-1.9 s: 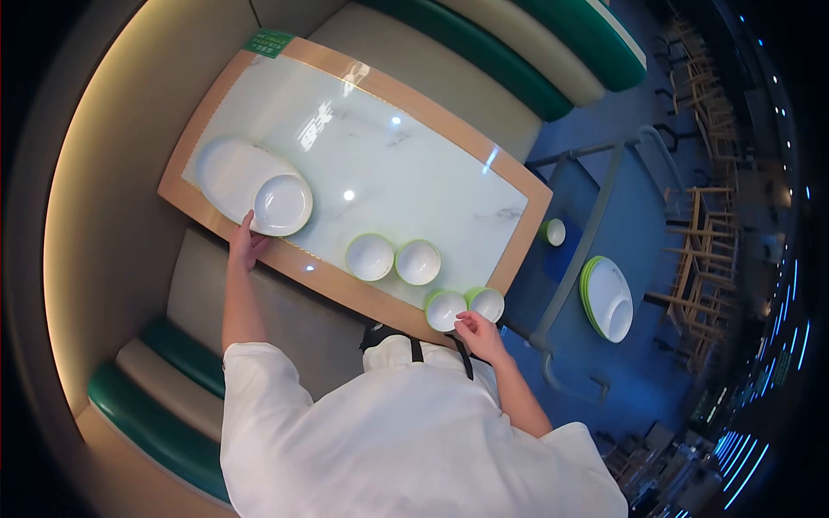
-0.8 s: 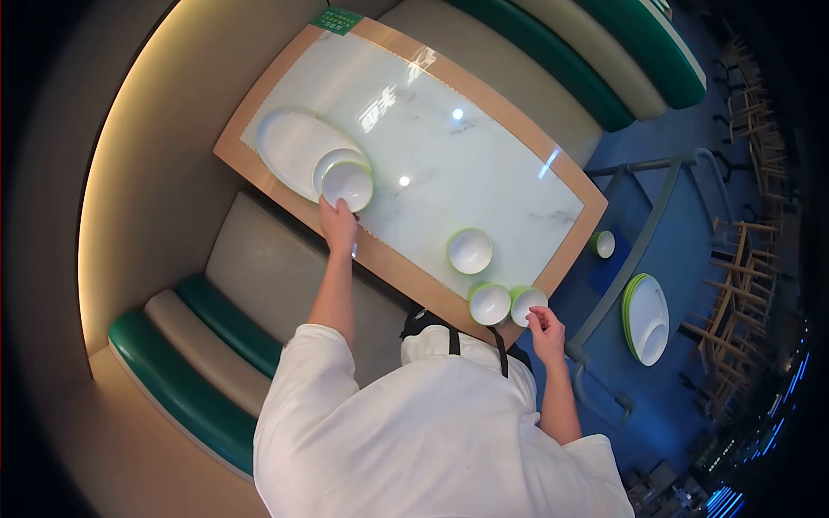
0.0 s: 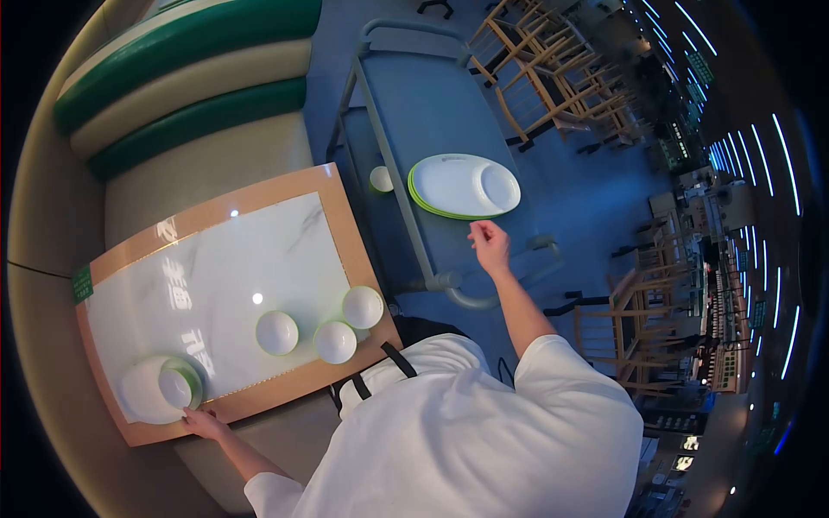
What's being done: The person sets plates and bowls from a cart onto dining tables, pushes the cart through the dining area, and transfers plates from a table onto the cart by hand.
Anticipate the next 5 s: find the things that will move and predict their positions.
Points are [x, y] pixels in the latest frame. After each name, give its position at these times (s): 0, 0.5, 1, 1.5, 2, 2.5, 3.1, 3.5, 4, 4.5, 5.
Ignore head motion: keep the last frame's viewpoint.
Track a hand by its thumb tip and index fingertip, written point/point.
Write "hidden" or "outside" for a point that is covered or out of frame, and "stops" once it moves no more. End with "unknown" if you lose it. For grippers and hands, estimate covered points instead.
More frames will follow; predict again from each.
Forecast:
small green and white bowl: [276, 333] [276, 333] [276, 333] [276, 333] [276, 333] [276, 333] [276, 333] [276, 333] [267, 336] [247, 336] [174, 304]
oval white plate with green rim: [466, 185] [458, 184] [462, 182] [419, 164] [252, 285] [138, 295] [126, 301] [131, 305] [138, 309] stops
left hand: [185, 404]/[186, 408] [314, 369]/[308, 365] [411, 312]/[409, 306] [373, 308]/[364, 290] [274, 325]/[268, 318] [149, 329]/[146, 325] [135, 326]/[133, 325] [140, 328]/[136, 325] [148, 331]/[152, 340] [242, 339]/[239, 333] [171, 322]/[167, 322]
right hand: [472, 225]/[471, 227] [506, 198]/[500, 216] [508, 203]/[505, 217] [482, 205]/[475, 222] [313, 308]/[305, 319] [290, 311]/[288, 318] [351, 303]/[354, 295] [270, 363]/[249, 313] [272, 357]/[250, 314] [261, 356]/[232, 315] [240, 346]/[219, 307]

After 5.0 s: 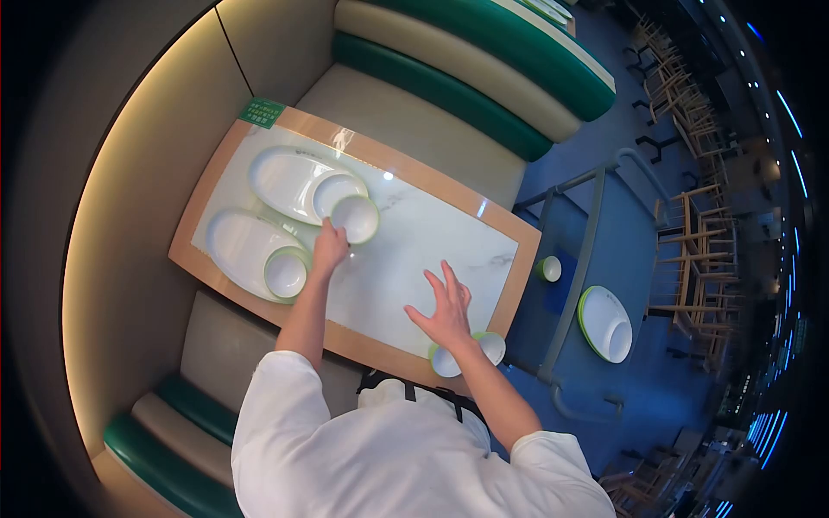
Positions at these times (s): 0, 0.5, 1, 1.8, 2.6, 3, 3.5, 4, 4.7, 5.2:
small green and white bowl: [355, 219] [334, 193] stops
oval white plate with green rim: [606, 324] [606, 324] [606, 324] [600, 321] [624, 319] [549, 310] [447, 257] [442, 254] [435, 245] [434, 242]
left hand: [340, 229]/[331, 223] [323, 201]/[321, 205] [311, 193]/[294, 187] [518, 378]/[516, 373] [590, 378]/[580, 357] [539, 346]/[529, 335] [457, 291]/[447, 282] [451, 285]/[443, 280] [443, 275]/[431, 273] [488, 360]/[487, 341]
right hand: [411, 309]/[428, 271] [524, 376]/[534, 367] [586, 382]/[593, 379] [620, 348]/[617, 352] [637, 359]/[630, 357] [584, 356]/[580, 347] [600, 393]/[603, 381] [601, 398]/[603, 388] [590, 400]/[594, 388] [621, 369]/[625, 363]

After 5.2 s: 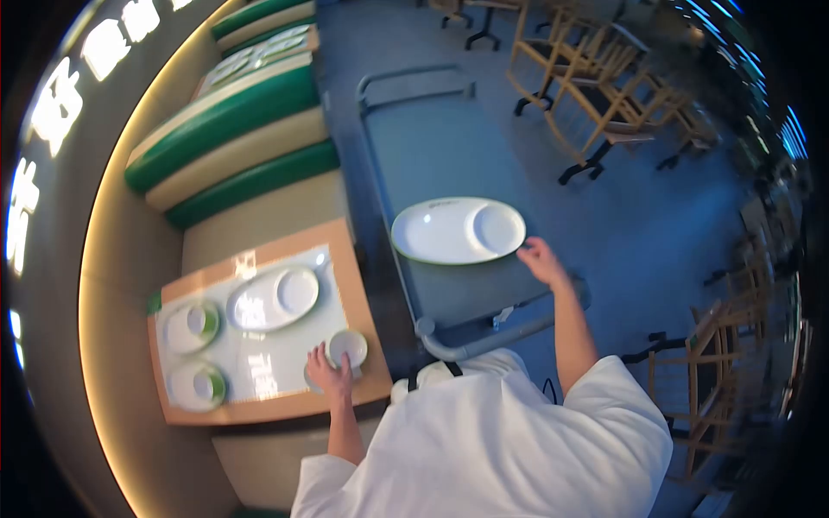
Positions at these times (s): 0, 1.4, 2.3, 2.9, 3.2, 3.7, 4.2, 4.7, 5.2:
small green and white bowl: [319, 376] [282, 289] [291, 288] stops
small green and white bowl: [347, 348] [347, 348] [347, 347] [347, 345] [350, 346] [319, 375] [321, 381] [314, 374] [307, 364]
oval white plate with green rim: [459, 231] [451, 239] [319, 363] [292, 411] [291, 401] [285, 387] [289, 384] [287, 377] [283, 372]
left hand: [343, 356]/[321, 343] [293, 302]/[294, 296] [349, 384]/[340, 380] [306, 432]/[299, 428] [301, 422]/[295, 417] [295, 406]/[294, 404] [299, 408]/[312, 406] [297, 402]/[308, 398] [314, 382]/[299, 381]
right hand: [520, 251]/[529, 240] [524, 257]/[520, 255] [396, 348]/[387, 336] [366, 379]/[351, 360] [360, 368]/[360, 360] [333, 393]/[331, 386] [339, 398]/[338, 392] [335, 395]/[325, 383] [421, 378]/[414, 361]

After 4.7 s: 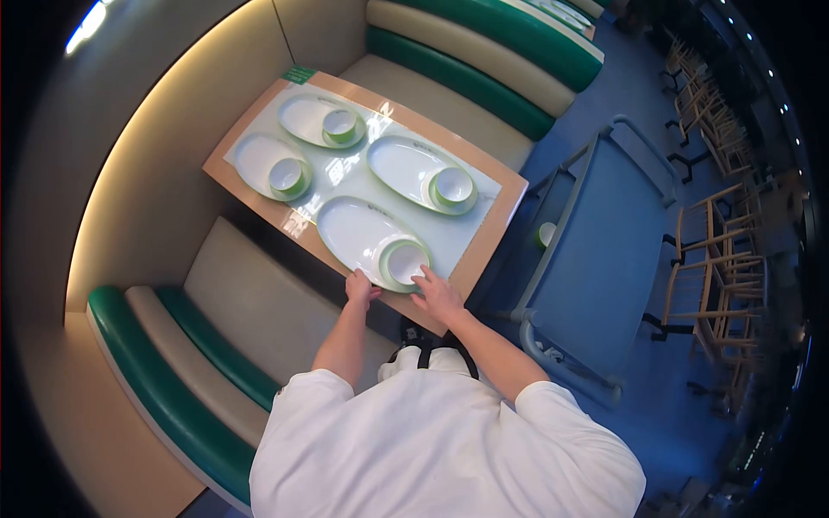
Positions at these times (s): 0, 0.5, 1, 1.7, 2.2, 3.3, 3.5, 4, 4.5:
grey-blue service cart: [606, 253] [606, 253] [608, 265] [641, 206] [653, 170] [662, 115] [661, 104] [660, 86] [659, 71]
left hand: [359, 268]/[367, 273] [424, 275]/[407, 261] [572, 370]/[573, 365] [629, 267]/[623, 264] [655, 199]/[648, 195] [663, 122]/[660, 120] [662, 107]/[658, 105] [662, 85]/[658, 84] [661, 70]/[657, 68]
right hand: [415, 298]/[416, 281] [530, 356]/[535, 339] [614, 393]/[616, 396] [667, 303]/[665, 311] [681, 240]/[681, 247] [691, 152]/[692, 157] [688, 136]/[689, 140] [682, 112]/[684, 115] [681, 92]/[682, 95]

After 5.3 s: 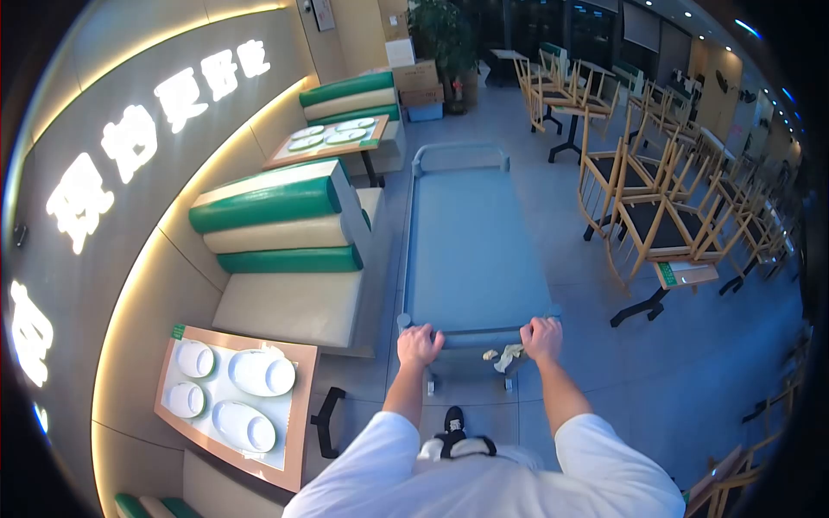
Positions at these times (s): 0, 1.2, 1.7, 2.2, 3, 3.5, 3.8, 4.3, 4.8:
grey-blue service cart: [473, 246] [469, 145] [457, 121] [460, 112] [446, 100] [453, 86] [448, 98] [439, 82] [430, 78]
left hand: [437, 333]/[426, 337] [454, 178]/[449, 182] [444, 141]/[439, 144] [437, 120]/[435, 128] [428, 105]/[426, 108] [450, 64]/[448, 65] [448, 81]/[445, 82] stops
right hand: [527, 327]/[532, 332] [508, 169]/[512, 172] [488, 136]/[492, 139] [475, 116]/[478, 119] [541, 166]/[542, 169] [535, 133]/[534, 136] [528, 134]/[529, 138] [505, 92]/[507, 94] [483, 96]/[487, 98]

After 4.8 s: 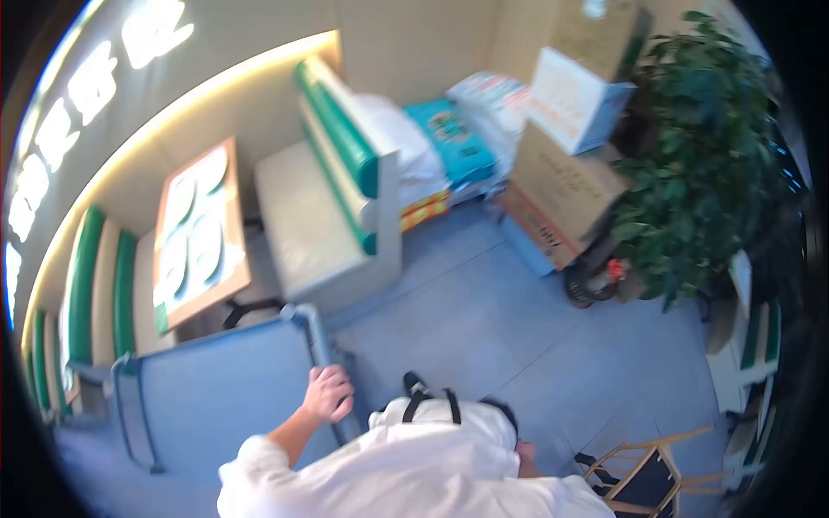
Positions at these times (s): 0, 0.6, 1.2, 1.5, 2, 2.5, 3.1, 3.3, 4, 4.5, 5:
oval white plate with green rim: [207, 249] [207, 249] [207, 249] [207, 249] [207, 249] [207, 249] [207, 249] [207, 249] [207, 245] [152, 253] [160, 354]
grey-blue service cart: [220, 395] [229, 360] [227, 333] [216, 350] [171, 366] [134, 365] [126, 351] [127, 347] [119, 352] [125, 370] [123, 382]
left hand: [351, 402]/[349, 395] [358, 349]/[354, 342] [360, 320]/[340, 330] [363, 347]/[368, 351] [280, 357]/[287, 360] [200, 349]/[205, 364] [176, 322]/[190, 345] [180, 322]/[193, 344] [177, 310]/[193, 329] [185, 314]/[190, 328] [173, 367]/[179, 364]
right hand: [518, 437]/[519, 444] [474, 290]/[482, 299] [325, 229]/[336, 229] [300, 260]/[303, 255] [233, 283]/[241, 275] [185, 318]/[192, 312] [216, 235]/[220, 236] [229, 222]/[236, 225] [218, 240]/[220, 240] [164, 247]/[166, 248] [173, 339]/[177, 341]

